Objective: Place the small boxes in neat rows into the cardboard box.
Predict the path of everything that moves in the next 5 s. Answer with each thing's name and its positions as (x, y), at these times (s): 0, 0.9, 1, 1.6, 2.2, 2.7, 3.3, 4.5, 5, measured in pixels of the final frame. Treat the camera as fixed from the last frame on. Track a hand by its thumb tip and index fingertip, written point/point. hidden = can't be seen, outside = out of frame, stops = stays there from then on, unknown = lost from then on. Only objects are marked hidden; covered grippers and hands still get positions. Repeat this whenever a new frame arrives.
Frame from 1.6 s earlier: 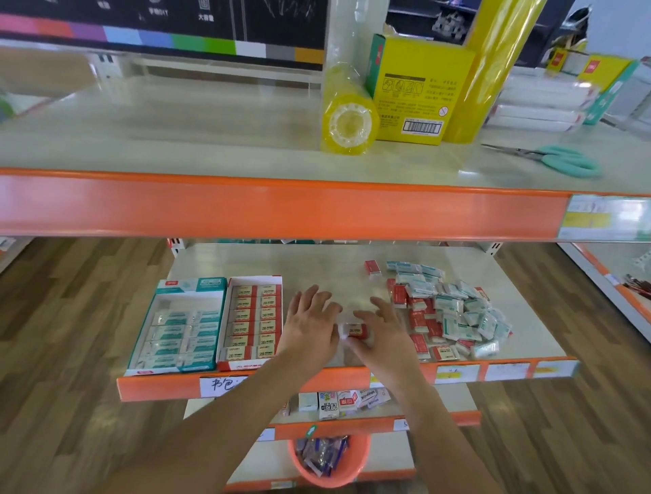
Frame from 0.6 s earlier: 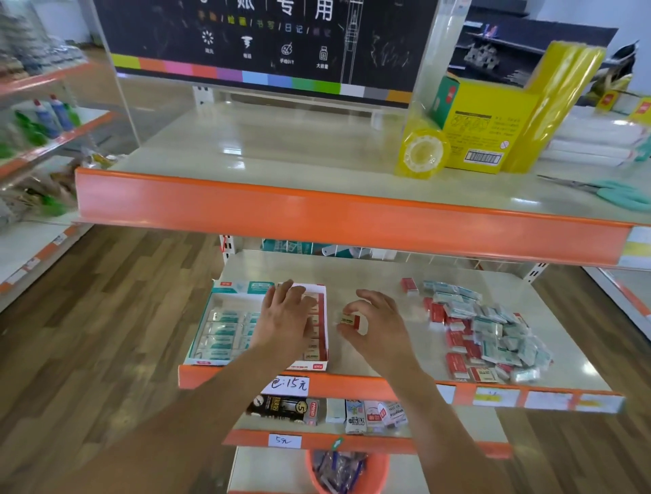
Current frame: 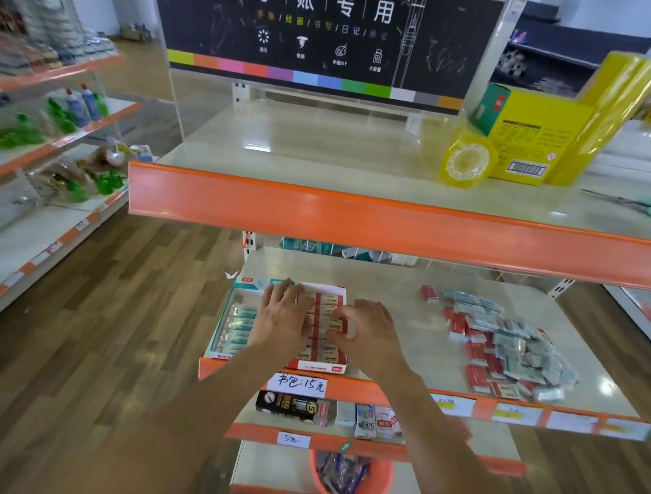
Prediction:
small red and cream eraser box: (338, 326) (335, 336) (335, 337) (336, 343) hidden hidden (332, 344) stops
small red and cream eraser box: hidden hidden hidden hidden hidden hidden hidden (446, 357) (434, 350)
left hand: (304, 320)/(307, 299) (308, 319)/(310, 305) (310, 319)/(311, 305) (313, 321)/(314, 311) (335, 324)/(340, 313) (365, 335)/(373, 321) (393, 346)/(400, 331) (431, 367)/(420, 346) (423, 367)/(412, 344)
right hand: (327, 328)/(334, 316) (321, 338)/(323, 324) (320, 339)/(322, 327) (324, 342)/(324, 337) (362, 331)/(363, 307) (389, 341)/(396, 315) (417, 352)/(425, 325) (444, 353)/(441, 311) (432, 354)/(424, 337)

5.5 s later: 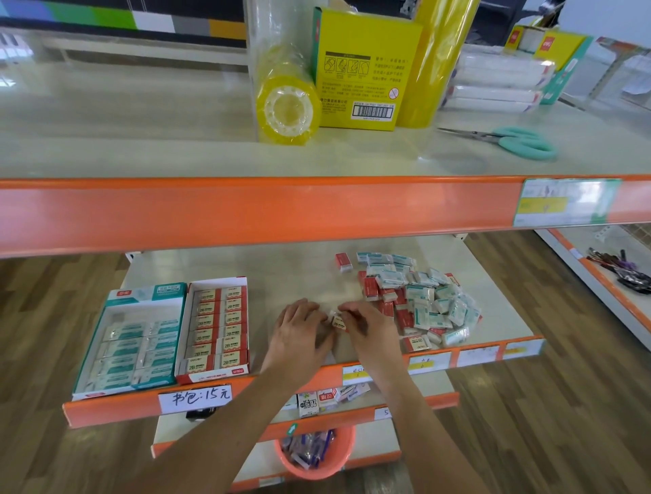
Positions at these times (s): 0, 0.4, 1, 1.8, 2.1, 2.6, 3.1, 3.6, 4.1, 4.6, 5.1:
small red and cream eraser box: (340, 322) (340, 321) (345, 324) (287, 311) (254, 316) (223, 327) (204, 336) (202, 341) (205, 341) (204, 343) hidden
left hand: (330, 333)/(323, 321) (328, 331)/(323, 325) (318, 334)/(318, 316) (247, 325)/(249, 301) (215, 334)/(213, 305) (186, 334)/(178, 315) (176, 335)/(172, 318) (178, 339)/(172, 325) (180, 340)/(174, 325) (183, 341)/(180, 324) (203, 338)/(203, 312)
right hand: (346, 316)/(341, 311) (347, 316)/(343, 310) (336, 329)/(346, 303) (276, 315)/(285, 282) (240, 324)/(241, 290) (199, 337)/(196, 309) (193, 344)/(183, 324) (195, 346)/(179, 333) (193, 347)/(177, 337) (193, 350)/(184, 351) (227, 325)/(218, 308)

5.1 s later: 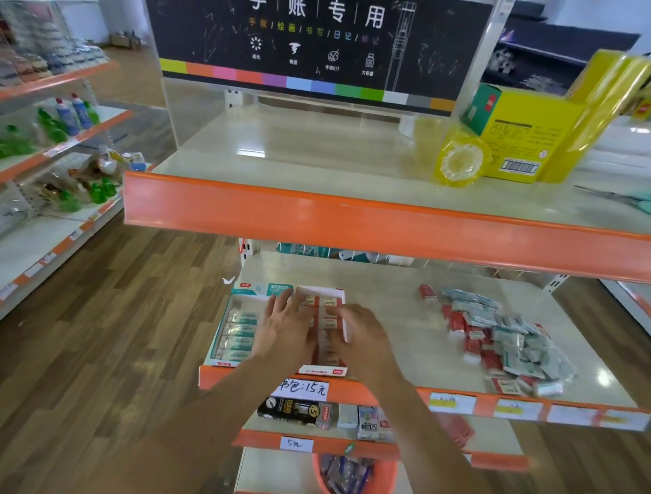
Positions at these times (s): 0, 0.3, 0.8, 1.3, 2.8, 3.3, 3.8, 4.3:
left hand: (309, 336)/(311, 313) (340, 334)/(343, 318) (383, 352)/(387, 335) (423, 356)/(427, 341) (421, 361)/(425, 336) (421, 362)/(424, 332) (405, 362)/(422, 314) (412, 361)/(430, 321)
right hand: (333, 329)/(326, 312) (366, 333)/(361, 313) (410, 344)/(409, 321) (441, 360)/(441, 333) (439, 349)/(433, 336) (437, 356)/(431, 338) (420, 366)/(417, 341) (422, 364)/(420, 339)

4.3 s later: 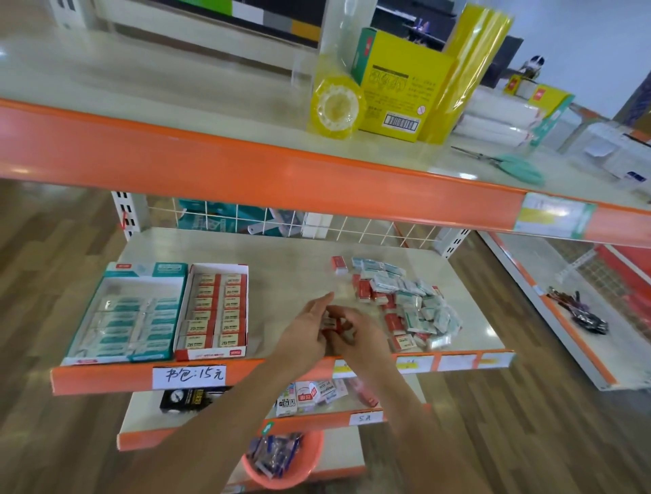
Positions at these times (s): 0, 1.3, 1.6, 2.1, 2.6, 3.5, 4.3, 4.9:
small red and cream eraser box: (331, 323) (251, 298) (234, 301) (234, 308) (236, 312) hidden (232, 312) (232, 312)
left hand: (317, 332)/(335, 290) (226, 313)/(212, 280) (212, 310)/(199, 275) (210, 315)/(203, 284) (213, 315)/(209, 291) (277, 315)/(280, 287) (322, 333)/(325, 313) (323, 326)/(326, 318)
right hand: (328, 334)/(326, 310) (243, 306)/(241, 282) (230, 308)/(228, 291) (225, 313)/(220, 306) (233, 312)/(223, 311) (298, 320)/(298, 295) (342, 332)/(343, 309) (342, 320)/(379, 273)

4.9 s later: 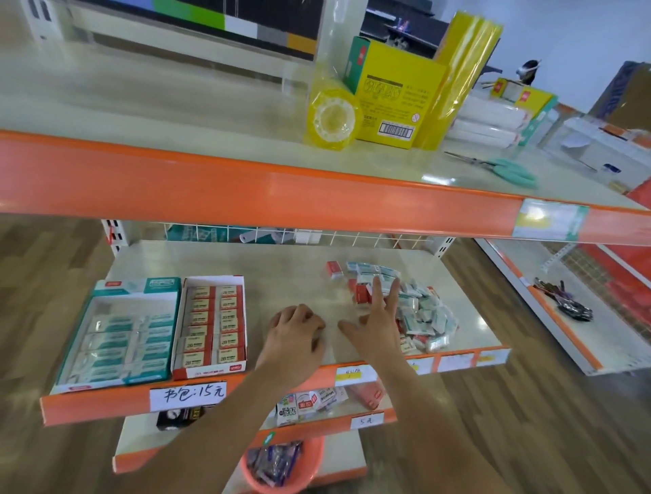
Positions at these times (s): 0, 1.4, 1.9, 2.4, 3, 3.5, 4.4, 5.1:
small teal and white eraser box: hidden (326, 325) (327, 328) (327, 327) (328, 324) (296, 310) (181, 311) (159, 301)
left hand: (322, 333)/(325, 326) (314, 331)/(312, 316) (315, 325)/(314, 315) (313, 327)/(312, 316) (315, 326)/(310, 304) (267, 322)/(260, 298) (146, 329)/(137, 303) (140, 319)/(136, 294)
right hand: (341, 326)/(376, 277) (335, 333)/(332, 310) (337, 321)/(335, 316) (324, 336)/(327, 312) (329, 328)/(328, 300) (294, 316)/(294, 284) (171, 317)/(169, 279) (150, 305)/(151, 280)

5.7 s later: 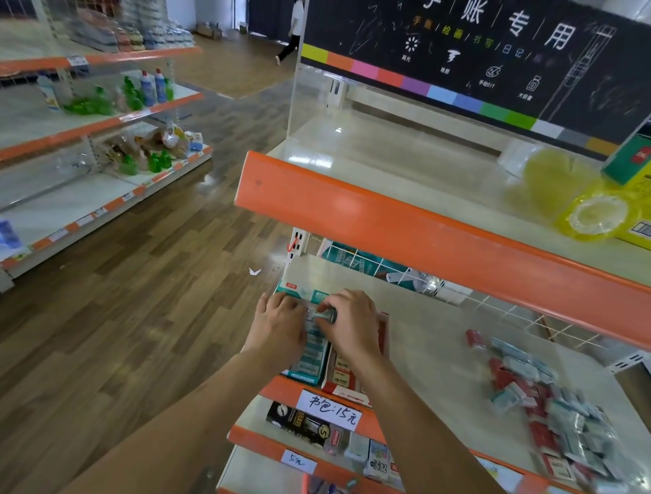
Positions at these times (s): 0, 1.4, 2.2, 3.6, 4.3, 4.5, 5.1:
small teal and white eraser box: (508, 398) (508, 398) (508, 398) (462, 405) (462, 405) (463, 403) (439, 351)
left hand: (306, 324)/(308, 312) (380, 380)/(385, 355) (455, 406)/(462, 382) (451, 406)/(449, 390) (451, 406)/(447, 398) (452, 403)/(452, 395) (411, 362)/(417, 341)
right hand: (316, 313)/(320, 306) (406, 360)/(406, 346) (475, 407)/(475, 389) (475, 426)/(481, 398) (466, 414)/(475, 385) (464, 409)/(472, 382) (441, 357)/(450, 332)

